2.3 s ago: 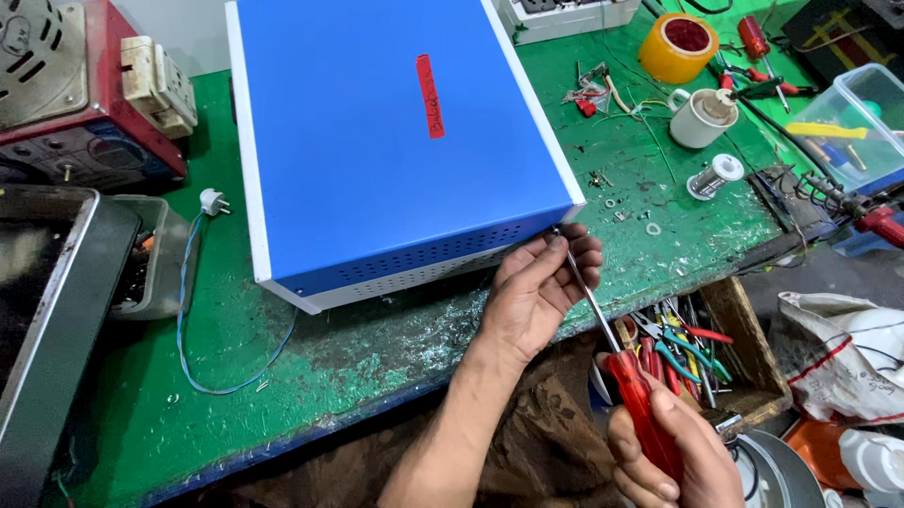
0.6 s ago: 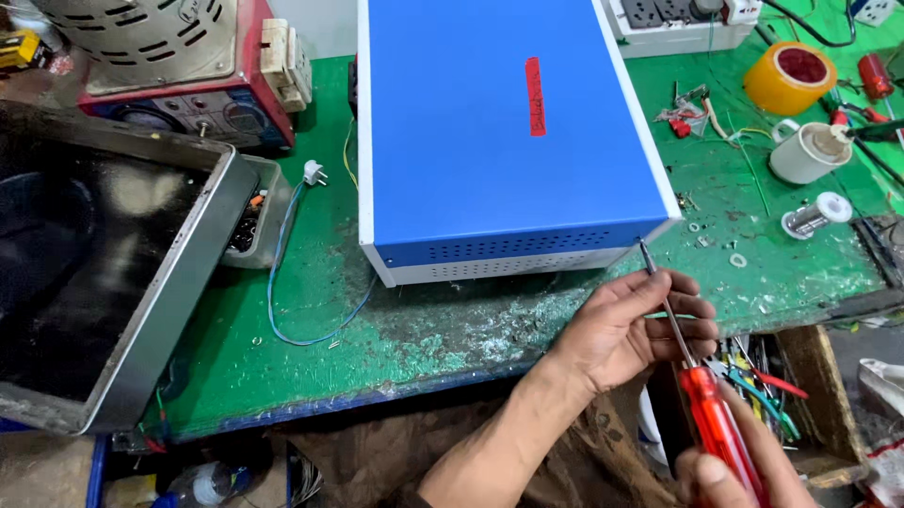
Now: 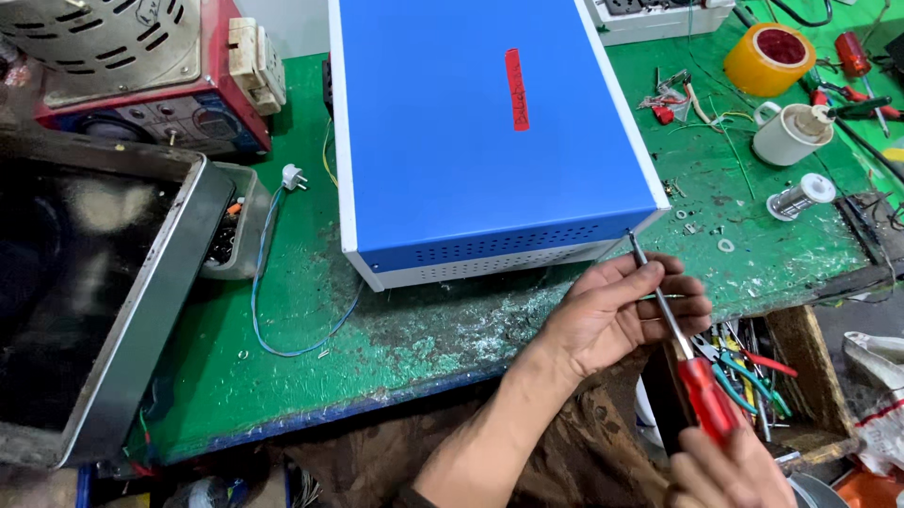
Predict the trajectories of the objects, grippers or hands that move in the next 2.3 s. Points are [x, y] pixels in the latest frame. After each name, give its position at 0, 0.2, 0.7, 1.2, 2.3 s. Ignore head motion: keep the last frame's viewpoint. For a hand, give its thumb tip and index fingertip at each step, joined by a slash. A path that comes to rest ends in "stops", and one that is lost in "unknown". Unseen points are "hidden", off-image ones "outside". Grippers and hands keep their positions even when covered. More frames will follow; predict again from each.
large red-handled screwdriver: [688, 356] [685, 352] [666, 357] [675, 361] [636, 365]
left hand: [656, 271]/[679, 270] [654, 268]/[682, 268] [645, 269]/[677, 264] [654, 265]/[668, 252] [663, 309]/[653, 303]
right hand: [733, 429]/[730, 436] [738, 421]/[732, 431] [667, 419]/[688, 358] [729, 410]/[656, 367] [629, 420]/[665, 368]

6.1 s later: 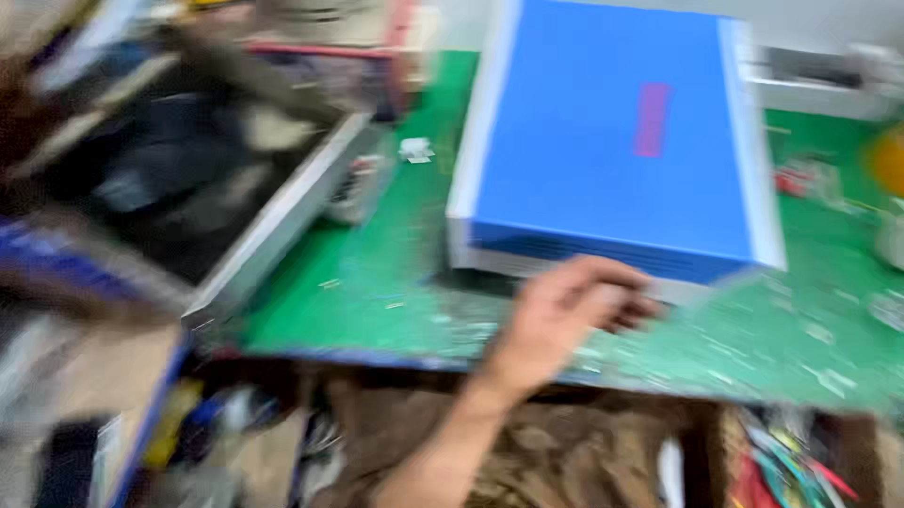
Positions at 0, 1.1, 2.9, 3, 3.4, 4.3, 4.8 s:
black cylindrical tool body with red wire: hidden [762, 128] [779, 106] [774, 111] [804, 254] [620, 360] [654, 374]
small gray cap with metal tip: hidden hidden hidden hidden hidden [547, 351] [542, 375]
left hand: [623, 292]/[647, 284] [640, 188]/[631, 154] unknown
right hand: [777, 452]/[789, 430] [898, 80]/[882, 64] [724, 140]/[728, 123] [721, 146]/[715, 136] [707, 269]/[700, 247] [601, 357]/[597, 330] [637, 375]/[661, 344]

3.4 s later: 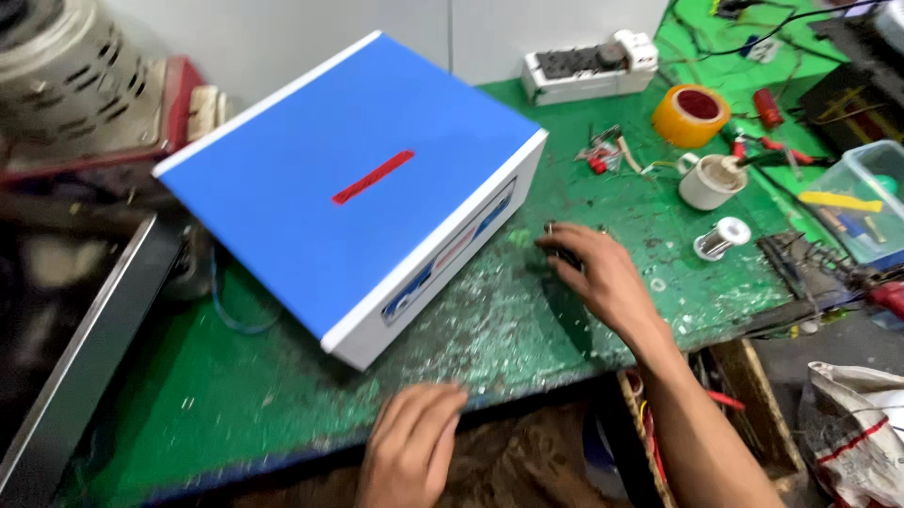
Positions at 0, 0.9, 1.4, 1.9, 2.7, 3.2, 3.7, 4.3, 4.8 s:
black cylindrical tool body with red wire: [562, 254] [432, 411] [473, 408] [483, 453] [470, 469] [485, 458] [499, 464] [496, 474] [481, 448]
small gray cap with metal tip: hidden [418, 396] [411, 428] [426, 437] [434, 454] [448, 457] [456, 470] [456, 471] [448, 450]
left hand: [455, 417]/[464, 396] [425, 410]/[415, 382] [414, 442]/[404, 417] [424, 453]/[421, 419] [429, 472]/[435, 432] [450, 478]/[442, 440] [459, 494]/[445, 455] [458, 494]/[447, 456] [448, 466]/[456, 431]
right hand: [545, 264]/[534, 246] [473, 381]/[462, 356] [512, 384]/[523, 348] [532, 434]/[532, 373] [502, 466]/[483, 396] [500, 480]/[496, 418] [502, 478]/[494, 445] [506, 481]/[493, 458] [492, 474]/[487, 415]

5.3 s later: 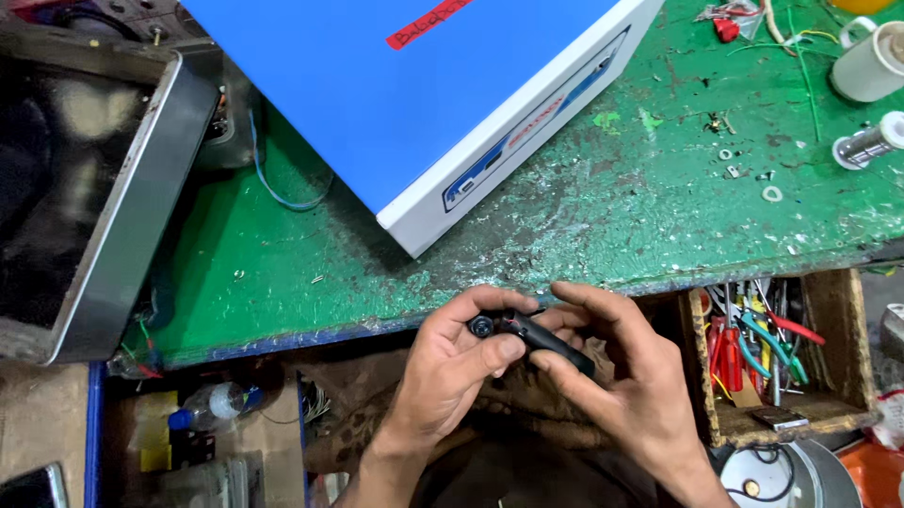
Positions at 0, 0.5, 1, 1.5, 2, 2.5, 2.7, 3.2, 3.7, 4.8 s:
black cylindrical tool body with red wire: [548, 343] [548, 337] [547, 331] [546, 339] [522, 330] [530, 331] [531, 335] [532, 345] [537, 351] [520, 341]
left hand: [521, 343]/[528, 306] [505, 336]/[508, 301] [504, 335]/[506, 299] [519, 335]/[531, 305] [537, 344]/[528, 309] [530, 336]/[534, 308] [534, 341]/[537, 315] [545, 360]/[548, 323] [541, 366]/[555, 331] [529, 356]/[532, 318]
right hand: [541, 361]/[561, 289] [551, 372]/[578, 296] [557, 368]/[594, 301] [542, 376]/[587, 304] [535, 339]/[529, 306] [549, 342]/[548, 329] [552, 341]/[554, 337] [572, 345]/[573, 340] [585, 359]/[578, 355] [586, 348]/[574, 323]

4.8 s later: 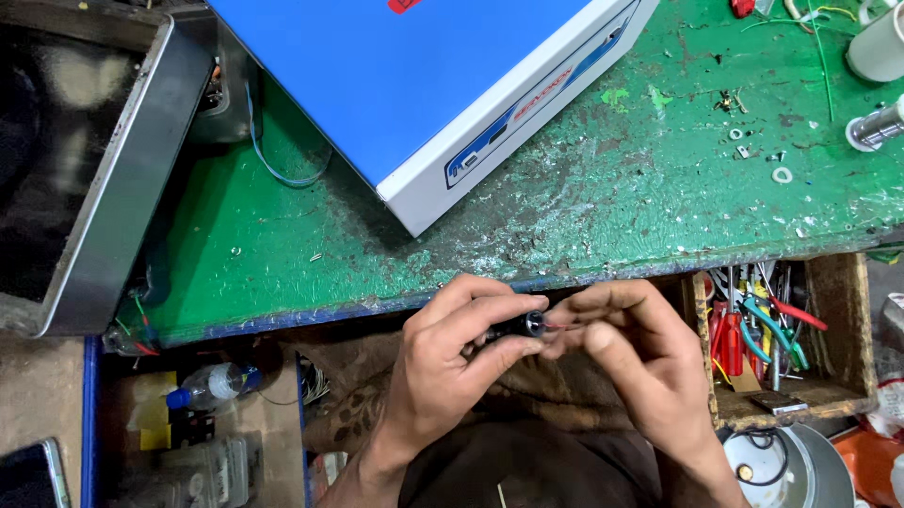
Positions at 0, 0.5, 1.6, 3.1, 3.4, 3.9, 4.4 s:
black cylindrical tool body with red wire: [523, 325] [529, 331] [524, 329] [568, 335] [575, 344] [575, 351] [575, 352]
small gray cap with metal tip: hidden hidden hidden [476, 310] [490, 316] stops
left hand: [532, 340]/[536, 302] [537, 346]/[545, 309] [522, 343]/[534, 281] [488, 328]/[492, 295] [498, 337]/[505, 305] [490, 338]/[504, 296] [492, 342]/[512, 298]
right hand: [590, 333]/[578, 307] [569, 353]/[560, 341] [539, 345]/[547, 316] [569, 355]/[588, 307] [572, 368]/[599, 314] [575, 375]/[598, 320] [575, 379]/[596, 323]

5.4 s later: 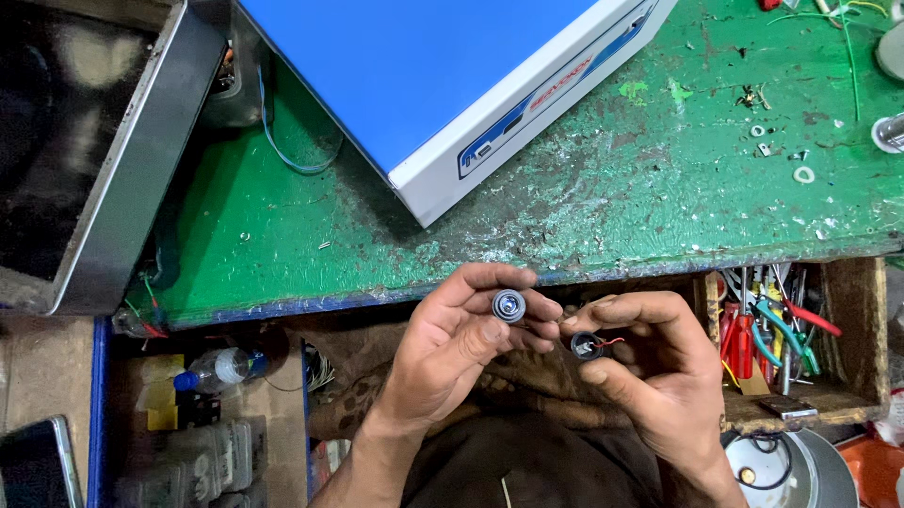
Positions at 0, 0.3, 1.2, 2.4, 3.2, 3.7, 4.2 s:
black cylindrical tool body with red wire: [586, 347] [583, 347] [580, 354] [566, 335] [562, 333] [556, 331] [576, 339]
small gray cap with metal tip: [508, 305] [506, 309] [512, 326] [521, 314] [508, 311] [499, 318] [493, 318]
left hand: [505, 324]/[529, 281] [504, 327]/[521, 293] [510, 350]/[522, 309] [528, 332]/[530, 295] [505, 330]/[523, 295] [519, 329]/[535, 299] [540, 326]/[544, 324]
right hand: [587, 371]/[607, 317] [584, 370]/[603, 315] [582, 378]/[601, 323] [569, 355]/[580, 311] [570, 349]/[568, 314] [558, 350]/[577, 317] [546, 345]/[559, 328]

